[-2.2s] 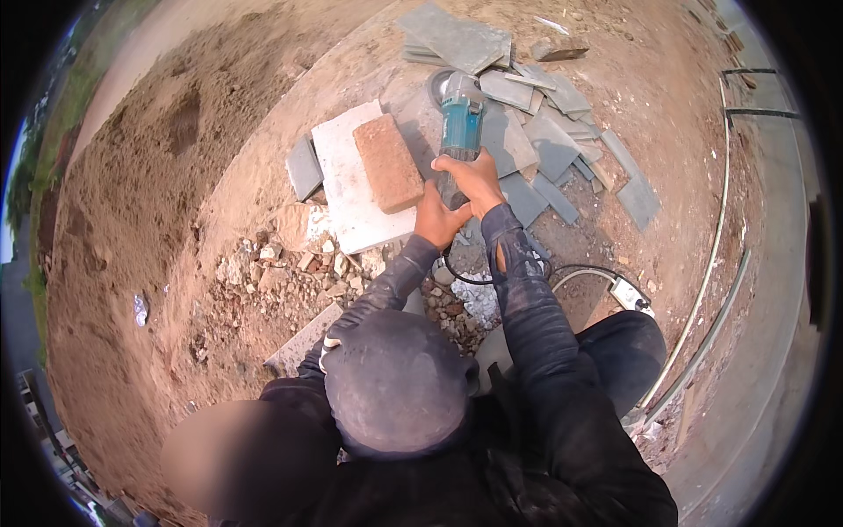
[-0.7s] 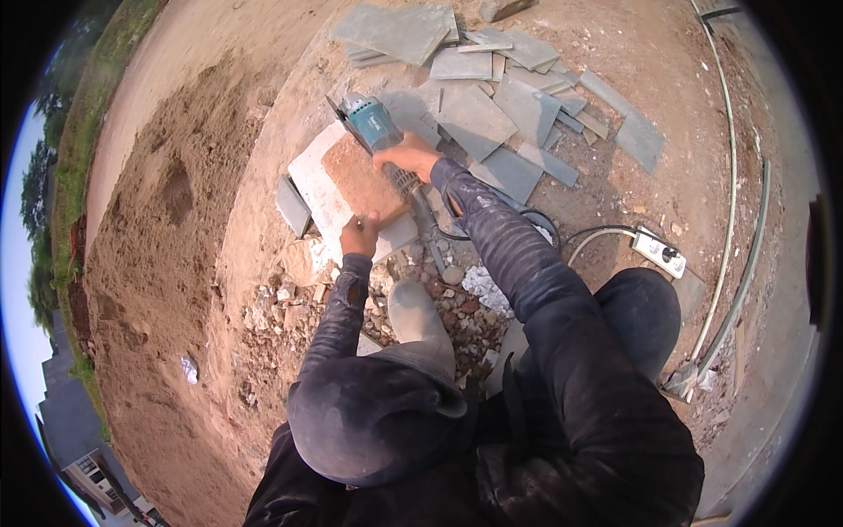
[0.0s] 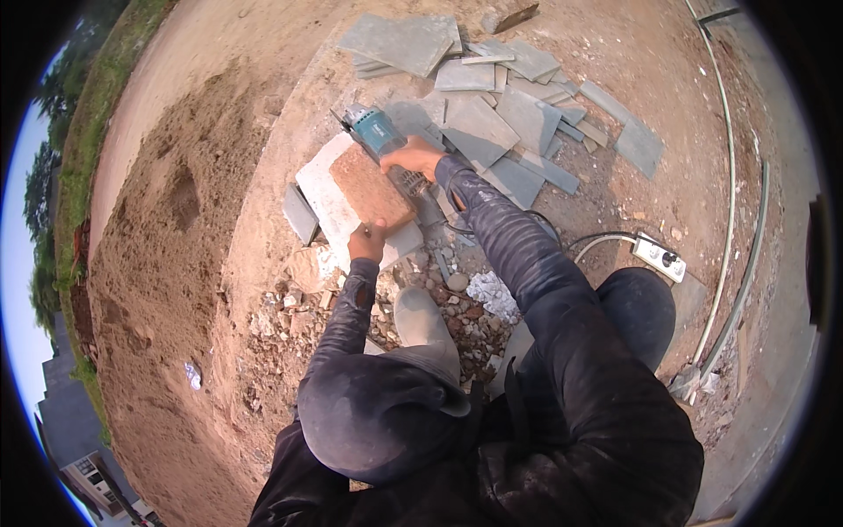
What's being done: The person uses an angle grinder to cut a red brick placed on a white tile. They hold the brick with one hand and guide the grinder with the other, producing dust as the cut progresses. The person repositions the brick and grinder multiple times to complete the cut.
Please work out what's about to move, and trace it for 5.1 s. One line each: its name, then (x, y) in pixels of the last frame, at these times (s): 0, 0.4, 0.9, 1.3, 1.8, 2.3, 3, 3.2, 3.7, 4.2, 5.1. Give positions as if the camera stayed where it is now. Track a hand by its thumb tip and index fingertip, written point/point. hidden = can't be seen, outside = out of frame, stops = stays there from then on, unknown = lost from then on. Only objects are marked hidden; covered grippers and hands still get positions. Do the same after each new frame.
teal angle grinder: (379, 137) (383, 139) (385, 136) (386, 138) (393, 142) (394, 142) (396, 144) stops
right hand: (384, 168)/(395, 156) (390, 169)/(399, 157) (395, 164)/(399, 161) (397, 170)/(398, 166) (404, 173)/(406, 162) (404, 173)/(406, 161) (406, 175)/(408, 161) (406, 174)/(409, 164) (407, 177)/(409, 166) (403, 179)/(407, 165) (398, 180)/(411, 157)

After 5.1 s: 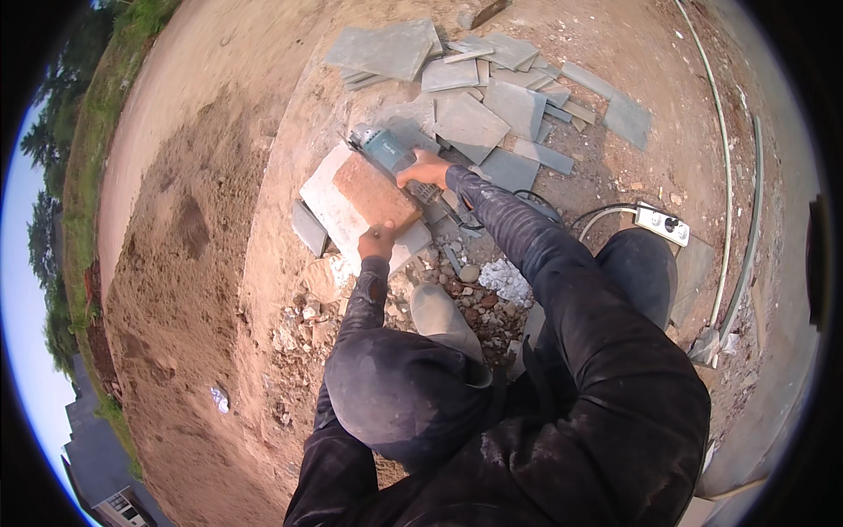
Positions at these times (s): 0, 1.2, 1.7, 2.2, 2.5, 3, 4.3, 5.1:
teal angle grinder: (390, 154) (391, 154) (409, 162) (408, 171) (408, 171) (406, 165) (435, 176) (444, 207)
right hand: (400, 183)/(409, 159) (401, 184)/(405, 164) (423, 194)/(423, 172) (423, 204)/(423, 179) (422, 205)/(423, 178) (424, 203)/(422, 175) (445, 213)/(451, 189) (455, 244)/(460, 221)

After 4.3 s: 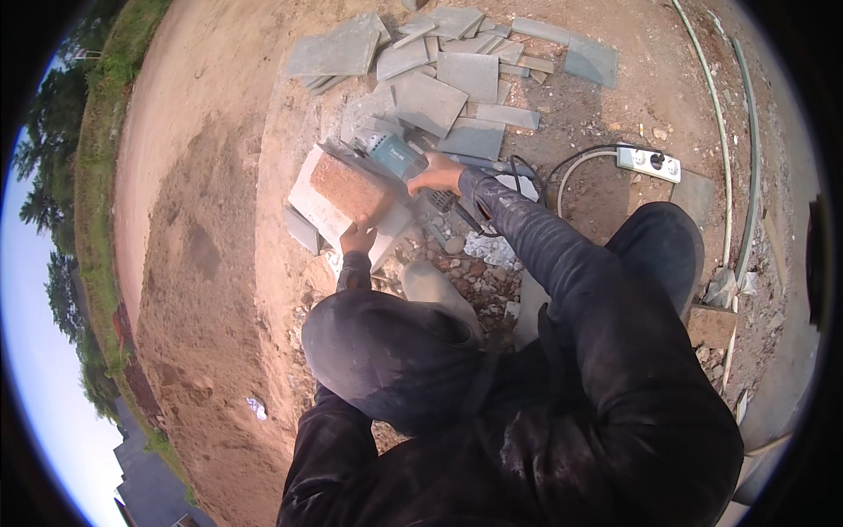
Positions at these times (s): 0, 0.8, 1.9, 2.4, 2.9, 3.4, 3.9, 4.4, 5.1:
teal angle grinder: (398, 159) (413, 186) (405, 190) (404, 190) (422, 168) (429, 137) (426, 130) (423, 128) (389, 144)
red brick: (350, 190) (350, 192) (340, 196) (333, 196) (355, 191) (341, 185) (334, 205) (326, 218) (323, 220)
left hand: (367, 216)/(364, 220) (362, 222)/(369, 227) (359, 228)/(369, 238) (353, 229)/(356, 240) (378, 223)/(379, 231) (392, 182)/(339, 202) (351, 224)/(335, 226) (355, 226)/(343, 236) (402, 232)/(418, 245)
right hand: (412, 192)/(418, 168) (428, 219)/(434, 197) (422, 226)/(427, 196) (419, 223)/(423, 196) (431, 200)/(433, 186) (439, 174)/(444, 160) (431, 167)/(437, 154) (430, 165)/(436, 152) (397, 181)/(403, 163)

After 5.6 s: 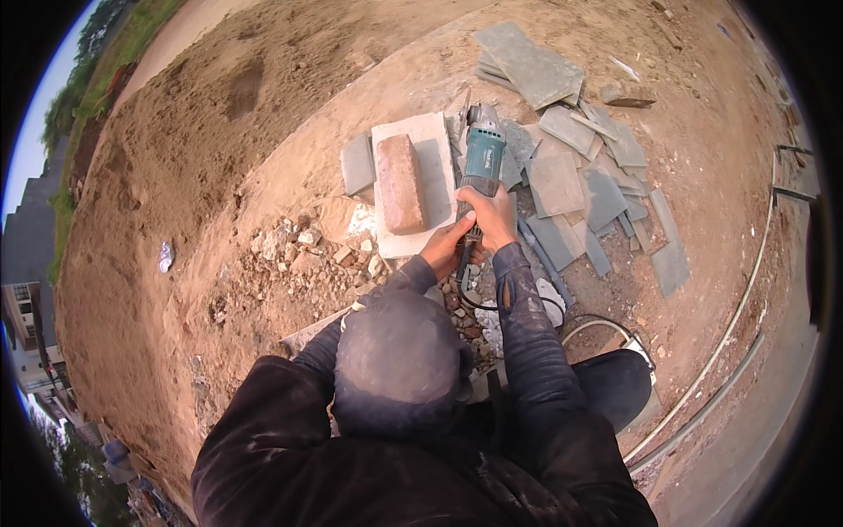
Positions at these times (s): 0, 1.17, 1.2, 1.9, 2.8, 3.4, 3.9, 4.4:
teal angle grinder: (482, 161) (530, 166) (529, 165) (420, 150) (418, 148) (407, 151) stops
left hand: (469, 212)/(483, 230) (412, 215)/(404, 210) (410, 217)/(401, 212) (418, 245)/(422, 246) (428, 324)/(433, 322) (422, 200)/(428, 206) (409, 200)/(415, 203) (407, 201)/(414, 204)
right hand: (463, 192)/(475, 182) (508, 195)/(510, 193) (507, 195)/(510, 192) (409, 184)/(420, 171) (405, 178)/(418, 165) (403, 176)/(413, 169) (390, 174)/(396, 166) (390, 178)/(410, 169)

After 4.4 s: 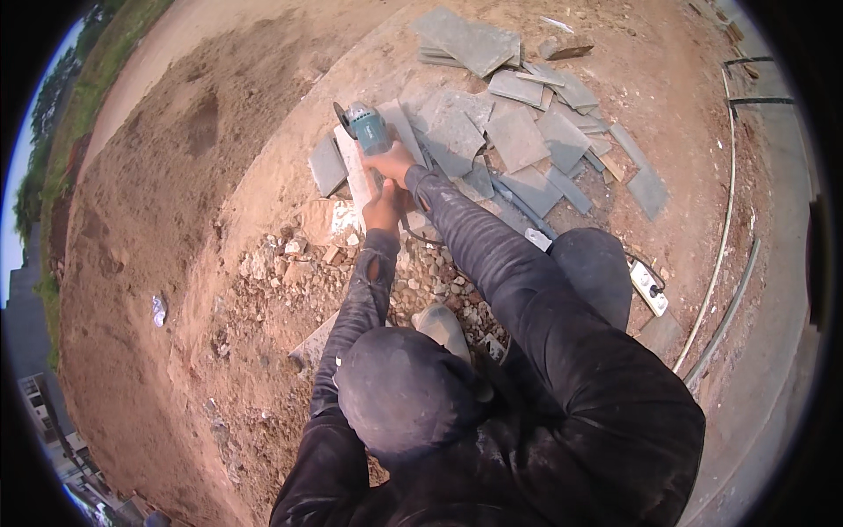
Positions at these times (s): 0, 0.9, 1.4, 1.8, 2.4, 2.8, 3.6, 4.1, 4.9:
teal angle grinder: (371, 134) (377, 131) (375, 136) (378, 131) (321, 144) (318, 164) (334, 149) (339, 152) (344, 153)
left hand: (387, 179)/(395, 184) (393, 177)/(402, 181) (390, 180)/(398, 185) (390, 177)/(402, 182) (324, 199)/(353, 189) (319, 224)/(350, 223) (345, 165)/(355, 166) (352, 167)/(360, 168) (357, 169)/(364, 172)
right hand: (366, 164)/(383, 153) (373, 162)/(390, 150) (370, 165)/(385, 151) (373, 162)/(389, 150) (338, 172)/(335, 188) (320, 206)/(324, 200) (342, 188)/(361, 167) (348, 185)/(363, 172) (353, 185)/(368, 174)

